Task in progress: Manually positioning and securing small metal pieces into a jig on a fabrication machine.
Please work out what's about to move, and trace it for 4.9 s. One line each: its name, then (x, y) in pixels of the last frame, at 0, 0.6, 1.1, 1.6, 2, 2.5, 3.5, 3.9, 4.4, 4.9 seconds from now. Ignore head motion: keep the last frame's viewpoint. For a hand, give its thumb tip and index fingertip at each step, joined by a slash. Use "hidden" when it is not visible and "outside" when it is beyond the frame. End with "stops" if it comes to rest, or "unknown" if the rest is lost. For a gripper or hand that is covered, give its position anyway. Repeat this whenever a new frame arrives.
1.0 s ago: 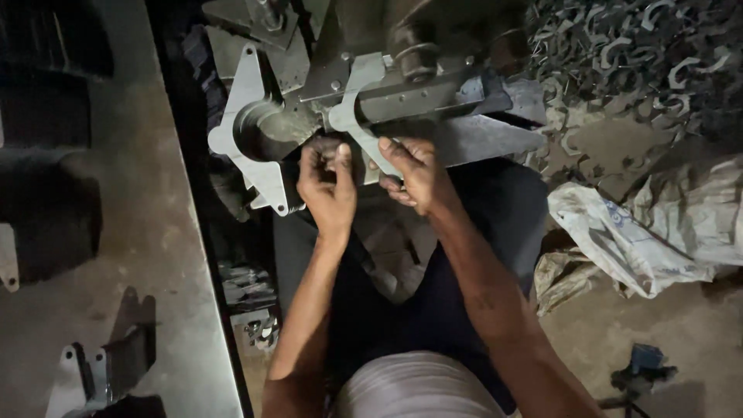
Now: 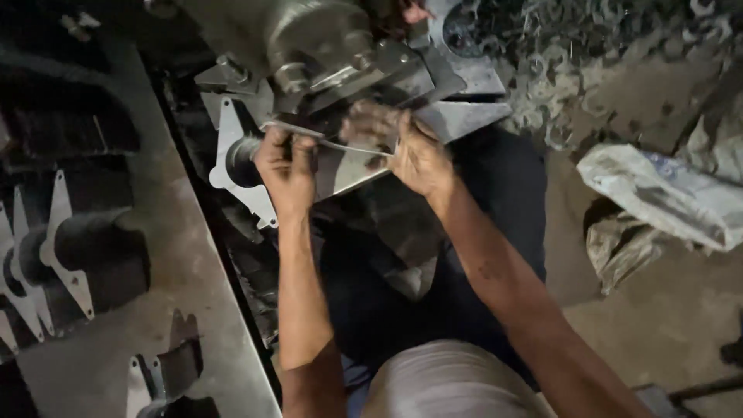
flat curved metal bracket plate: (326, 142) (370, 83) (337, 112) (338, 97) (342, 91) (225, 126) (205, 179) stops
flat curved metal bracket plate: hidden hidden hidden hidden hidden hidden (316, 136) (306, 139) (340, 128) (311, 140)
left hand: (309, 137)/(302, 132) (355, 163)/(354, 157) (363, 149)/(375, 121) (325, 145)/(298, 128) (322, 141)/(320, 140) (254, 161)/(215, 148) (306, 137)/(315, 157) (313, 157)/(317, 166) (333, 155)/(301, 134) (315, 148)/(321, 139)
right hand: (403, 109)/(370, 114) (378, 154)/(362, 146) (398, 119)/(409, 97) (390, 122)/(377, 97) (392, 110)/(384, 93) (378, 112)/(390, 88) (347, 146)/(346, 166) (344, 146)/(344, 169) (391, 123)/(369, 143) (348, 179)/(338, 184)

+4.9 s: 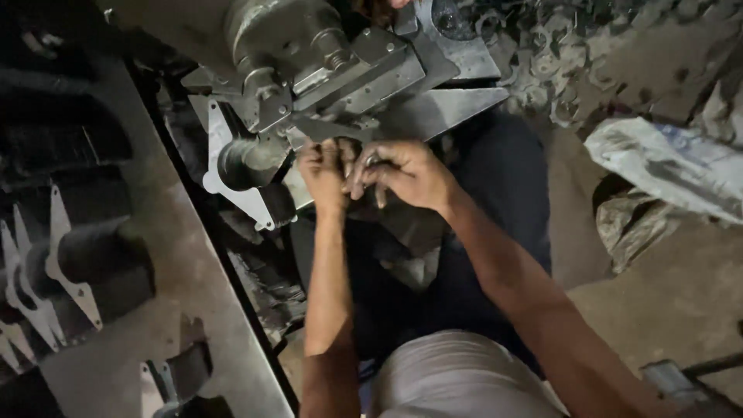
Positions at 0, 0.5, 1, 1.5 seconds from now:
flat curved metal bracket plate: (331, 128) (365, 62) (343, 98) (345, 76)
left hand: (334, 136)/(339, 126) (359, 148)/(360, 142) (364, 154)/(359, 147) (333, 118)/(331, 97)
right hand: (370, 167)/(360, 172) (385, 140)/(367, 134) (370, 129)/(375, 87) (380, 119)/(387, 84)

